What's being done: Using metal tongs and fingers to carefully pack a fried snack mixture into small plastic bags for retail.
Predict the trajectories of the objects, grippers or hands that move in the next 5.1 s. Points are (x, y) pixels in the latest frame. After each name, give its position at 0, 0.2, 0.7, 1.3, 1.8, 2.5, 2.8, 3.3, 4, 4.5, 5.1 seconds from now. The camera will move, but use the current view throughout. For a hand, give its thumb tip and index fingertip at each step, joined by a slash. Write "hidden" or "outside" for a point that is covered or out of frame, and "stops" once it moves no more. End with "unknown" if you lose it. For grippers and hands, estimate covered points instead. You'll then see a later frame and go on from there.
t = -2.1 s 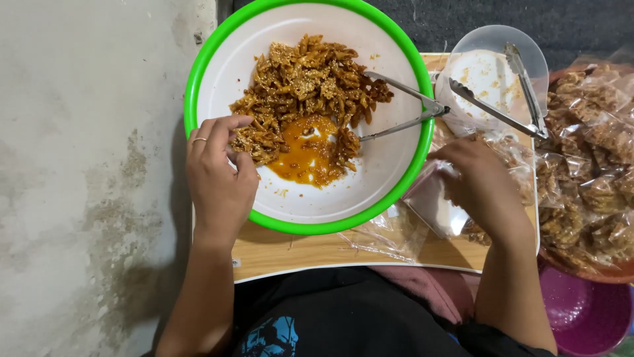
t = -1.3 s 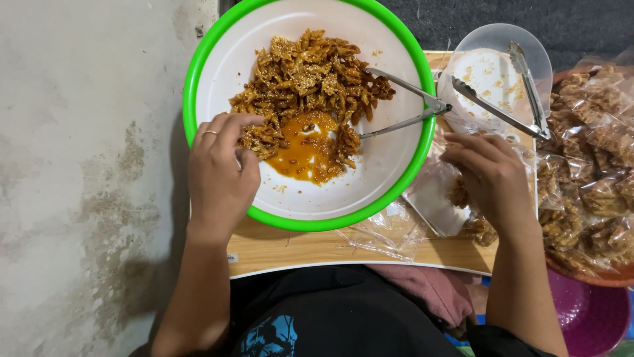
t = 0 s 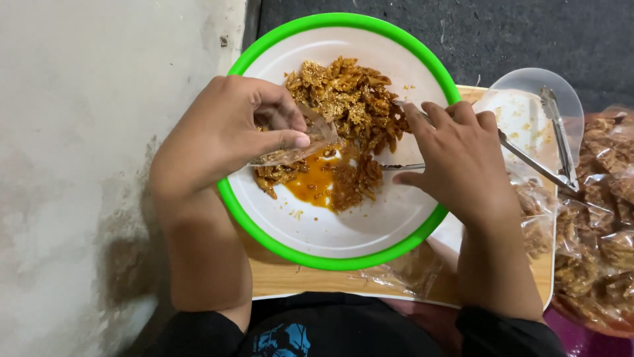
small clear plastic bag: (297, 139) (299, 130) (327, 147) (356, 154) (359, 141) (333, 139) (333, 151) (335, 134) (291, 127) (297, 133) (300, 136)
metal tongs with dark handle: (416, 149) (416, 149) (416, 149) (416, 149) (416, 149) (416, 149) (416, 149) (416, 149) (422, 137) (420, 125) (421, 121)
left hand: (311, 146)/(300, 140) (311, 141)/(304, 116) (327, 162)/(325, 124) (365, 179)/(343, 139) (343, 155)/(328, 154) (343, 140)/(335, 126) (343, 152)/(348, 130) (341, 128)/(335, 125) (281, 119)/(281, 115) (287, 125)/(286, 125) (292, 129)/(288, 125)
right hand: (393, 181)/(407, 102) (402, 188)/(408, 101) (372, 154)/(375, 129) (379, 154)/(380, 152) (365, 170)/(352, 139) (366, 175)/(329, 142) (371, 184)/(331, 153) (381, 176)/(353, 134) (411, 164)/(422, 105) (407, 132)/(414, 104) (393, 139)/(410, 104)

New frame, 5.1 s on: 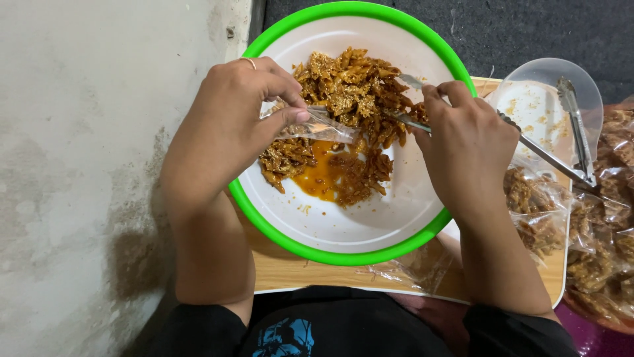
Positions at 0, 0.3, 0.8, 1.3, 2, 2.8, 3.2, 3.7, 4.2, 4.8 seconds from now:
small clear plastic bag: (319, 124) (320, 124) (320, 126) (323, 126) (324, 117) (324, 113) (334, 111) (334, 107) (337, 93) (356, 106)
metal tongs with dark handle: (441, 111) (435, 109) (438, 105) (439, 107) (456, 112) (444, 148) (432, 143) (433, 129) (426, 123) (427, 126)
left hand: (310, 117)/(306, 113) (312, 117)/(310, 112) (311, 118)/(310, 111) (315, 121)/(313, 111) (315, 112)/(317, 110) (318, 105)/(326, 87) (333, 109)/(339, 96) (338, 100)/(343, 84) (347, 89)/(351, 47) (361, 134)/(373, 74)
right hand: (410, 130)/(431, 93) (413, 126)/(432, 102) (424, 112)/(432, 96) (418, 122)/(433, 89) (449, 121)/(450, 100) (444, 164)/(443, 135) (429, 159)/(429, 129) (433, 150)/(435, 111) (420, 143)/(429, 107) (421, 148)/(421, 106)

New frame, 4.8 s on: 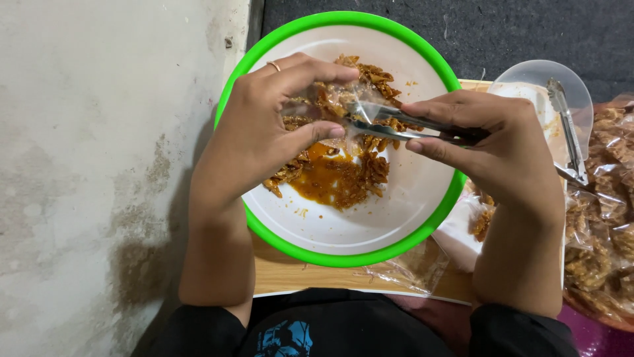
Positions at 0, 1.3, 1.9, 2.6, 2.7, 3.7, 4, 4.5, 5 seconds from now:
small clear plastic bag: (342, 107) (365, 110) (337, 86) (316, 73) (320, 74) (326, 77) (325, 75) (330, 65) (332, 62)
metal tongs with dark handle: (411, 125) (422, 135) (432, 137) (433, 106) (431, 104) (429, 97) (435, 99) (439, 103) (447, 102)
left hand: (348, 134)/(356, 77) (362, 122)/(387, 75) (337, 97)/(321, 19) (310, 74)/(274, 6) (313, 86)/(292, 40) (317, 87)/(306, 69) (318, 86)/(306, 67) (310, 83)/(316, 65) (314, 78)/outside
right hand: (408, 147)/(407, 106) (410, 158)/(410, 118) (430, 157)/(436, 121) (418, 113)/(426, 85) (416, 113)/(423, 86) (413, 101)/(421, 90) (426, 104)/(429, 86) (430, 109)/(434, 88) (436, 112)/(440, 91)

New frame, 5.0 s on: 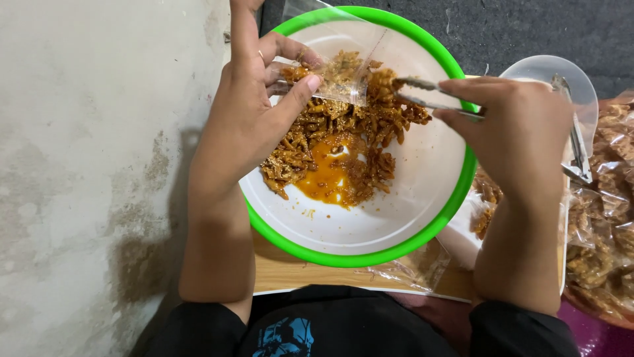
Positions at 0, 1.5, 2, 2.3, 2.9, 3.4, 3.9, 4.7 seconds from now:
small clear plastic bag: (335, 58) (336, 59) (335, 59) (335, 58) (338, 59) (335, 58) (352, 77) (361, 90)
metal tongs with dark handle: (451, 99) (442, 108) (446, 102) (444, 108) (455, 110) (482, 113) (452, 120) (444, 125)
left hand: (317, 74)/outside (317, 76)/outside (318, 78)/outside (318, 79)/outside (322, 79)/outside (323, 82)/outside (328, 99)/(320, 9) (339, 112)/(336, 11)
right hand: (440, 109)/(444, 88) (426, 118)/(431, 99) (432, 111)/(444, 89) (430, 119)/(440, 95) (441, 126)/(449, 93) (484, 131)/(489, 96) (456, 137)/(446, 108) (449, 147)/(437, 111)

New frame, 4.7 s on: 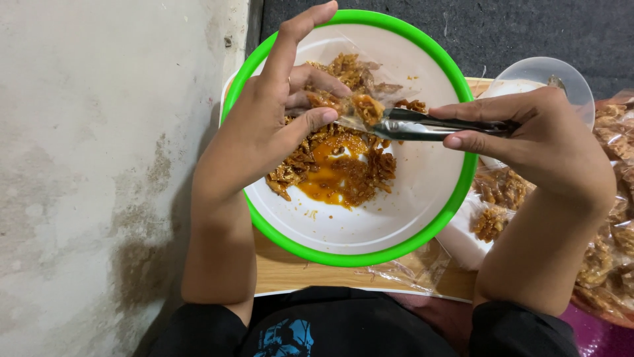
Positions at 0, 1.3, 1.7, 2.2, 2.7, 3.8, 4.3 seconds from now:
small clear plastic bag: (359, 91) (347, 99) (355, 103) (359, 103) (341, 99) (336, 97) (330, 88)
metal tongs with dark handle: (441, 125) (424, 119) (419, 121) (423, 124) (457, 114) (465, 121) (459, 101)
left hand: (338, 113)/(334, 15) (353, 123)/(348, 63) (354, 119)/(348, 95) (344, 108)/(345, 90) (339, 92)/(340, 96) (320, 74)/(336, 70) (317, 72)/(331, 66)
right hand: (447, 147)/(434, 112) (424, 146)/(424, 105) (400, 141)/(416, 104) (402, 142)/(420, 102) (445, 141)/(464, 88) (455, 145)/(470, 100) (443, 112)/(448, 86)

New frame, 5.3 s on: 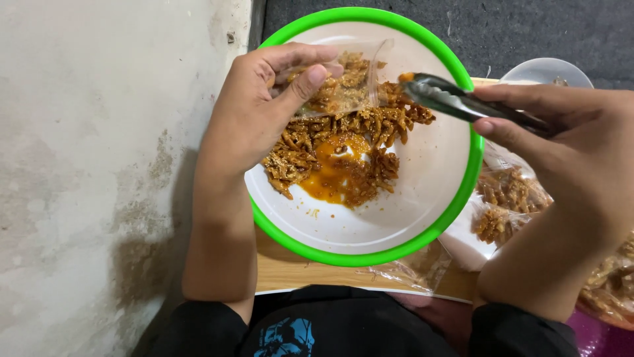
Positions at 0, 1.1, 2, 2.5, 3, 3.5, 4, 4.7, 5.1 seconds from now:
small clear plastic bag: (342, 81) (345, 98) (348, 89) (347, 113) (357, 113) (354, 111) (351, 107) (346, 104) (334, 103)
metal tongs with dark handle: (475, 107) (420, 104) (410, 98) (432, 113) (416, 117) (424, 121) (429, 113) (435, 114) (462, 99)
left hand: (327, 72)/(339, 53) (343, 89)/(357, 70) (337, 81)/(349, 62) (350, 104)/(360, 86) (348, 106)/(353, 94) (339, 97)/(351, 81) (341, 81)/(353, 89) (346, 83)/(344, 96) (325, 72)/(331, 94)
right hand: (473, 125)/(483, 86) (415, 126)/(429, 87) (412, 113)/(417, 83) (431, 132)/(437, 100) (401, 136)/(416, 108) (402, 140)/(420, 107) (419, 127)/(435, 105) (418, 134)/(439, 104) (450, 115)/(465, 83)

